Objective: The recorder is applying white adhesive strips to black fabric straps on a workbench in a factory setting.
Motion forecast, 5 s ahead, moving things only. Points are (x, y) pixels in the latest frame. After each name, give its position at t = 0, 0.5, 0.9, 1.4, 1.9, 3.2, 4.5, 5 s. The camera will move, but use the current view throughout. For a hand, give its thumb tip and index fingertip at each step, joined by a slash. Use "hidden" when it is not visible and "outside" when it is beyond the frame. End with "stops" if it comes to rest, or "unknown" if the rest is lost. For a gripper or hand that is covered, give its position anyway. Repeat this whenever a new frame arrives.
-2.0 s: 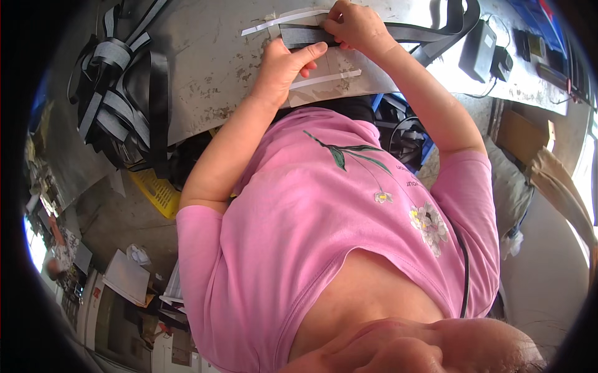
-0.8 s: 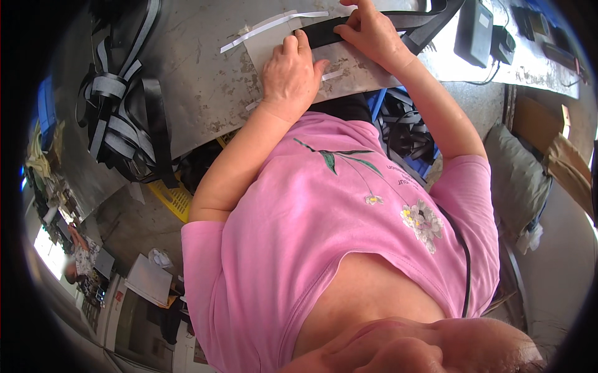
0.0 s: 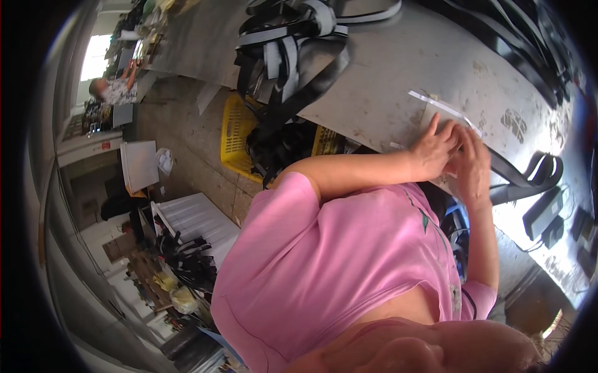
black strap with grey stripe: (526, 183) (527, 179) (520, 169) (495, 58) (468, 7) hidden hidden hidden
black strap with grey stripe: hidden hidden hidden hidden hidden (558, 116) (502, 175) (505, 189)
left hand: (451, 170)/(463, 138) (459, 157)/(460, 137) (456, 130)/(460, 129) outside outside (296, 42)/(299, 31) (424, 171)/(438, 141) (425, 168)/(439, 141)
right hand: (457, 153)/(467, 129) (494, 173)/(512, 158) (497, 185)/(519, 183) (541, 179)/(545, 173) unknown

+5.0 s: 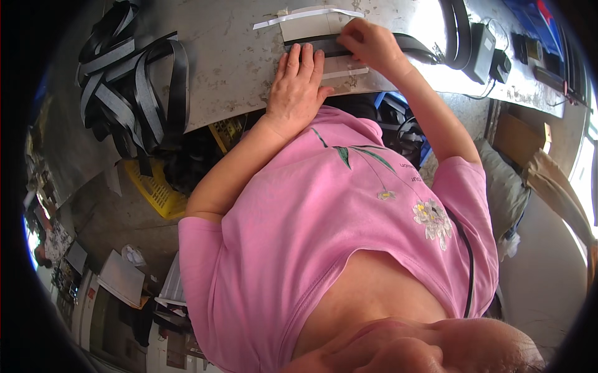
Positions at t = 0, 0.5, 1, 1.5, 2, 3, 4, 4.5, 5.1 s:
black strap with grey stripe: (430, 56) (429, 54) (462, 65) (445, 56) (458, 61) (458, 61) (460, 21) (438, 27) (438, 23)
left hand: (327, 88)/(323, 53) (328, 80)/(320, 46) (344, 58)/(331, 45) (348, 58)/(335, 55) (348, 69)/(337, 42) (341, 70)/(340, 37) (315, 24)/(322, 17) (338, 84)/(334, 48) (345, 82)/(337, 45)
right hand: (342, 37)/(345, 35) (340, 31)/(346, 34) (352, 32)/(360, 34) (343, 31)/(351, 36) (378, 31)/(371, 25) (358, 56)/(360, 31) (377, 19)/outside (359, 40)/(369, 32) (364, 36)/(373, 28)

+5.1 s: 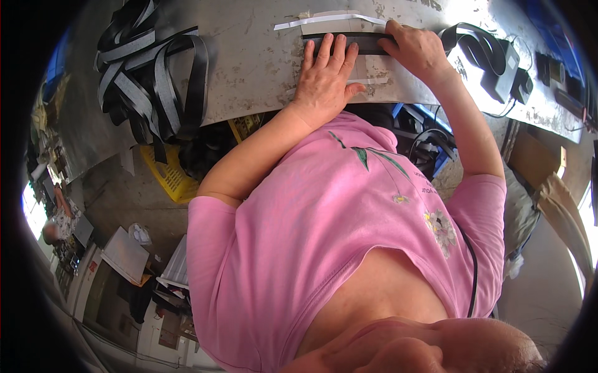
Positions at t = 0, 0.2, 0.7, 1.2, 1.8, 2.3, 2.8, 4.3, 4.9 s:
black strap with grey stripe: (460, 34) (453, 27) (457, 29) (458, 32) (462, 41) (465, 41) (451, 45) (471, 30) hidden
left hand: (362, 86)/(356, 48) (362, 84)/(354, 48) (362, 84)/(354, 47) (335, 47)/(324, 30) (363, 65)/(352, 39) (369, 71)/(352, 36) (369, 74)/(358, 35) (381, 45)/(384, 30) unknown
right hand: (384, 41)/(393, 34) (370, 41)/(369, 31) (360, 31)/(366, 32) (360, 30)/(365, 32) (361, 29)/(364, 25) (394, 46)/(409, 25) unknown

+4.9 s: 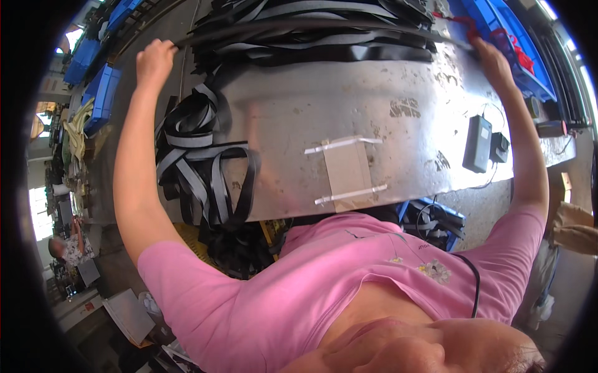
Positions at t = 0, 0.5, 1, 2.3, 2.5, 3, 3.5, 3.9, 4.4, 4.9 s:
black strap with grey stripe: (322, 24) (319, 55) hidden hidden hidden hidden hidden hidden hidden hidden
black strap with grey stripe: hidden hidden (275, 150) (422, 95) (442, 104) (438, 154) stops
left hand: (177, 46)/(174, 45) (200, 65)/(191, 45) (273, 202)/(257, 185) (333, 118)/(332, 99) (325, 105)/(322, 84) (359, 188)/(353, 162) (371, 198)/(367, 171) (371, 198)/(367, 171) (370, 198)/(367, 172) (350, 178)/(341, 158)
right hand: (480, 50)/(474, 43) (365, 33)/(355, 24) (300, 114)/(296, 114) (403, 118)/(403, 109) (410, 132)/(408, 128) (402, 172)/(395, 162) (416, 170)/(410, 161) (394, 168)/(390, 158) (367, 153)/(371, 151) (366, 154)/(370, 152)

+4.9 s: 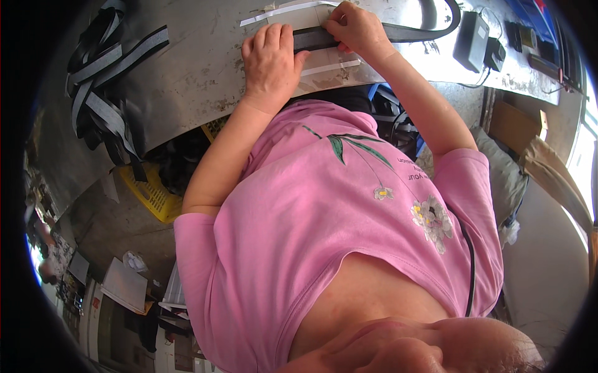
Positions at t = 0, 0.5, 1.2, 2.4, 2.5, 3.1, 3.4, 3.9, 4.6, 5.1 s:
black strap with grey stripe: (437, 34) (437, 35) (439, 35) (438, 36) (440, 36) outside outside (431, 14) (420, 12) (422, 17)
left hand: (307, 54)/(294, 27) (328, 46)/(322, 45) (340, 63)/(322, 32) (304, 35)/(308, 22) outside outside (316, 20)/outside (330, 76)/(320, 39) stops
right hand: (330, 23)/(334, 23) (327, 22)/(331, 20) (363, 32)/(366, 14) (323, 68)/(324, 29) (321, 72)/(322, 30) outside (331, 9)/outside (351, 31)/(348, 18) (331, 29)/(333, 20) (327, 20)/(334, 17)

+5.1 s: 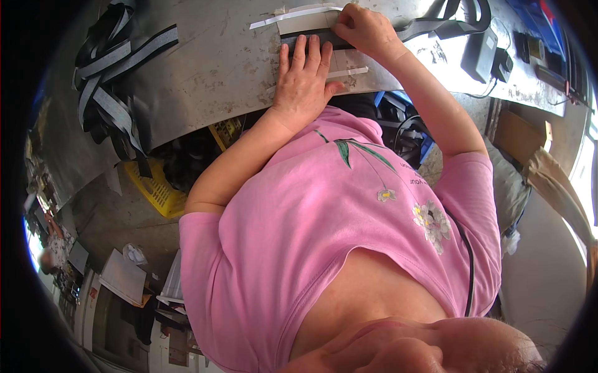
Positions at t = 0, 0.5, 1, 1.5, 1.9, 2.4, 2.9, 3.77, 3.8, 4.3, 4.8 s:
black strap with grey stripe: (432, 26) (435, 29) (436, 30) (439, 29) (433, 31) (428, 32) (434, 32) outside hidden outside outside
black strap with grey stripe: hidden hidden hidden hidden hidden hidden hidden hidden hidden (98, 37) (179, 32)
left hand: (339, 82)/(329, 45) (319, 46)/(306, 29) (340, 62)/(324, 41) (346, 66)/(329, 31) (345, 70)/(329, 35) (347, 74)/(335, 36) (348, 67)/(336, 32) outside unknown
right hand: (337, 25)/(344, 22) (334, 25)/(340, 22) (333, 27)/(339, 23) (370, 35)/(377, 15) (364, 36)/(379, 13) (364, 35)/(374, 13) (354, 67)/(360, 31) outside outside outside outside

